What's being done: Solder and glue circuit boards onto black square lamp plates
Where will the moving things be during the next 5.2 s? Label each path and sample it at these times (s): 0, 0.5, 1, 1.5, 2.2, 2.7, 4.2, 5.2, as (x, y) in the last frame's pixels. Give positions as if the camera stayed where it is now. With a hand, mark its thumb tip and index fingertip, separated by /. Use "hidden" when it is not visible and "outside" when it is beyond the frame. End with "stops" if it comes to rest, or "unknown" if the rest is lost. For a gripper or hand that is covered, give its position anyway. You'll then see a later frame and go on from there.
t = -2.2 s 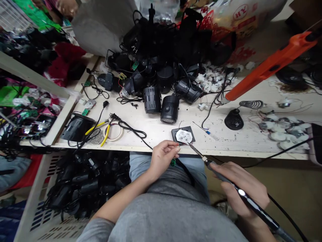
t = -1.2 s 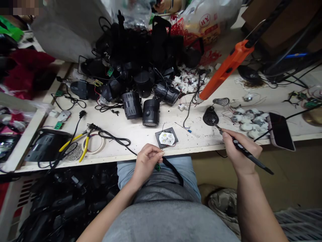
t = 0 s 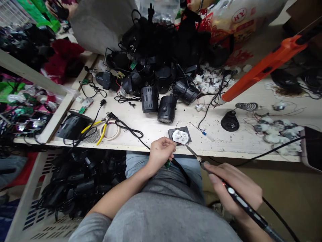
soldering iron: (229, 190) (216, 181) (213, 179) (212, 177) (211, 176) (211, 176) (216, 184) (213, 178)
left hand: (177, 143)/(175, 146) (177, 144)/(176, 145) (177, 144)/(176, 145) (178, 143)/(176, 145) (178, 144)/(176, 145) (178, 144)/(176, 145) (179, 144)/(172, 142) (180, 143)/(172, 139)
right hand: (212, 171)/(205, 166) (202, 166)/(195, 163) (200, 165)/(193, 162) (199, 164)/(193, 160) (199, 165)/(193, 160) (198, 165)/(192, 160) (203, 169)/(196, 166) (200, 164)/(194, 161)

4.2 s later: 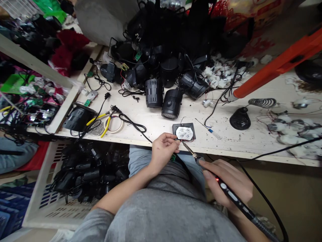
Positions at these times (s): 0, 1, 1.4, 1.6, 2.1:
soldering iron: (220, 184) (218, 177) (218, 175) (217, 175) (223, 180)
right hand: (207, 167)/(200, 164) (203, 162)/(198, 158) (204, 163)/(199, 158) (204, 162)/(198, 159) (208, 166)/(202, 161)

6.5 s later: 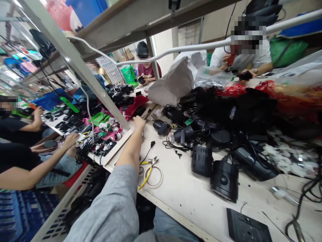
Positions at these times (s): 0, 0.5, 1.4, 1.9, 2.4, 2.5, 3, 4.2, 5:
green circuit board with wired lamp module: hidden hidden (215, 194) outside (261, 241) (259, 240) (253, 239) outside outside
black power cord with plug: hidden (139, 120) outside outside outside (207, 240) stops
left hand: (147, 121)/(142, 119) (145, 108)/(142, 110) (213, 180)/(195, 177) outside (194, 194)/(188, 181) (214, 214)/(210, 201) outside/(246, 229) outside/(248, 227) outside/(245, 224)

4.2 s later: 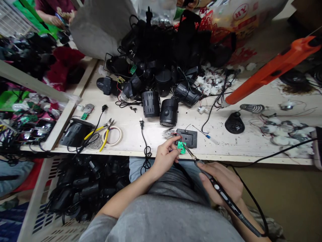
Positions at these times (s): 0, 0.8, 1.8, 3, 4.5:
soldering iron: (214, 183) (215, 185) (215, 183) (211, 191) (215, 193)
left hand: (181, 150)/(181, 138) (181, 150)/(181, 137) (179, 154)/(175, 144) (177, 154)/(179, 143) (179, 158)/(182, 142)
right hand: (204, 170)/(198, 167) (204, 173)/(198, 169) (203, 171)/(198, 167) (200, 179)/(193, 174) (204, 180)/(198, 176)

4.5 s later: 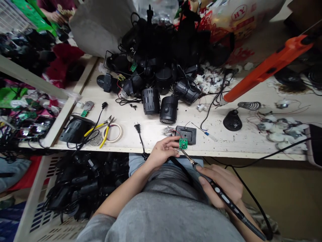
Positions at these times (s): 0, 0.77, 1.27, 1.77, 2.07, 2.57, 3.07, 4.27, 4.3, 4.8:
soldering iron: (213, 185) (214, 170) (210, 168) (206, 168) (211, 168) (206, 166) (206, 166) (198, 167) stops
green circuit board with wired lamp module: (183, 143) (183, 144) (178, 145) (178, 145) (178, 145) (177, 144) (170, 145) stops
black power cord with plug: (144, 152) (144, 152) (141, 156) (135, 126) (132, 112) stops
left hand: (179, 154)/(182, 139) (177, 153)/(180, 139) (142, 138)/(140, 128) unknown
right hand: (203, 174)/(197, 170) (202, 156)/(200, 150) (199, 155)/(199, 149) (196, 156)/(196, 151) (200, 156)/(199, 151) (196, 154)/(193, 150) (194, 158)/(188, 156) (185, 159)/(181, 156) stops

